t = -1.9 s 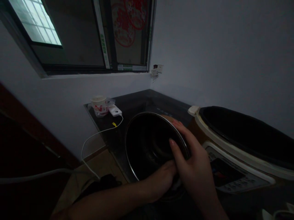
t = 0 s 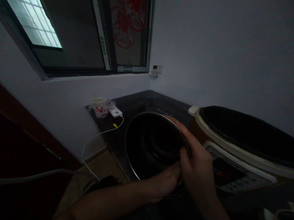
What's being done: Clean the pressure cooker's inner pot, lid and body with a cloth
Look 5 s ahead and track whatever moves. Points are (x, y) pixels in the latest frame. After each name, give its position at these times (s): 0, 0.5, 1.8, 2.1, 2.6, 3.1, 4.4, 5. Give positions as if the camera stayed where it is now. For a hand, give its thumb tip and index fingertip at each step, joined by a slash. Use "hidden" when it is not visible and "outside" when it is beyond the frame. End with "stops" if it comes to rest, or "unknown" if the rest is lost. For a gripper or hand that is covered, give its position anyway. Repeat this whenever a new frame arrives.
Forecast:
black inner pot: (157, 151) (164, 147) (166, 159) (161, 153) (153, 147) (159, 146) (151, 144) (156, 142)
dark cloth with white edge: (180, 180) (179, 186) (146, 171) (145, 147) (172, 171) (175, 175) hidden (169, 176)
left hand: (187, 165)/(196, 159) (181, 215)/(182, 171) (143, 199)/(154, 171) (145, 158)/(149, 152) (177, 157)/(187, 159) (172, 178)/(188, 168) unknown
right hand: (184, 149)/(175, 124) (191, 139)/(184, 122) (191, 141)/(182, 124) (189, 145)/(180, 122) (182, 147)/(177, 123) (186, 143)/(182, 121) (174, 152)/(163, 128) (179, 138)/(176, 122)

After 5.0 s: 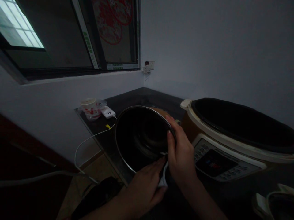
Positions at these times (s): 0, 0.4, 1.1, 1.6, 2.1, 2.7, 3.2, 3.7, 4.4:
black inner pot: (145, 141) (152, 139) (160, 152) (153, 148) (153, 144) (154, 143) (153, 147) (152, 144) (153, 144)
dark cloth with white edge: (164, 172) (149, 164) (141, 163) (141, 140) (176, 162) (174, 177) (140, 148) (168, 169) (176, 146)
left hand: (163, 187)/(168, 162) (142, 168)/(153, 160) (134, 169)/(144, 159) (139, 151)/(144, 143) (179, 164)/(188, 157) (173, 189)/(181, 166) (137, 159)/(143, 152) (165, 174)/(171, 162) (180, 137)/(187, 138)
right hand: (169, 134)/(165, 118) (178, 135)/(175, 114) (186, 136)/(176, 117) (180, 140)/(170, 117) (182, 137)/(173, 117) (184, 138)/(177, 116) (181, 140)/(172, 115) (181, 139)/(173, 115) (181, 136)/(174, 116)

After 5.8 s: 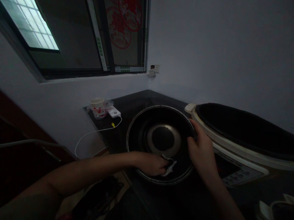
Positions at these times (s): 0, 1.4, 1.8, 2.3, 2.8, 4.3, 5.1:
black inner pot: (162, 144) (157, 148) (158, 148) (156, 149) (155, 149) (155, 148) (160, 145)
dark cloth with white edge: (169, 166) (160, 130) (169, 136) (178, 151) (158, 153) (174, 146) (151, 134)
left hand: (164, 172)/(164, 171) (158, 132)/(161, 128) (167, 134)/(169, 126) (182, 145)/(182, 141) (156, 163)/(154, 159) (179, 141)/(183, 136) (151, 139)/(153, 135)
right hand: (190, 136)/(186, 119) (185, 138)/(179, 119) (186, 138)/(180, 118) (186, 140)/(179, 119) (184, 138)/(177, 119) (184, 141)/(176, 119) (188, 137)/(181, 118)

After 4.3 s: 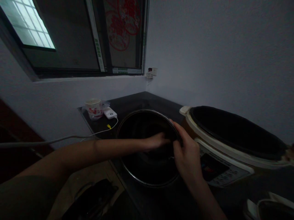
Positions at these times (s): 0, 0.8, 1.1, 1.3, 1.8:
dark cloth with white edge: (168, 147) (147, 135) (150, 155) (162, 153) (163, 137)
left hand: (173, 142)/(178, 138) (147, 141)/(148, 136) (150, 160)/(148, 157) (159, 163)/(163, 156) (164, 134)/(166, 128)

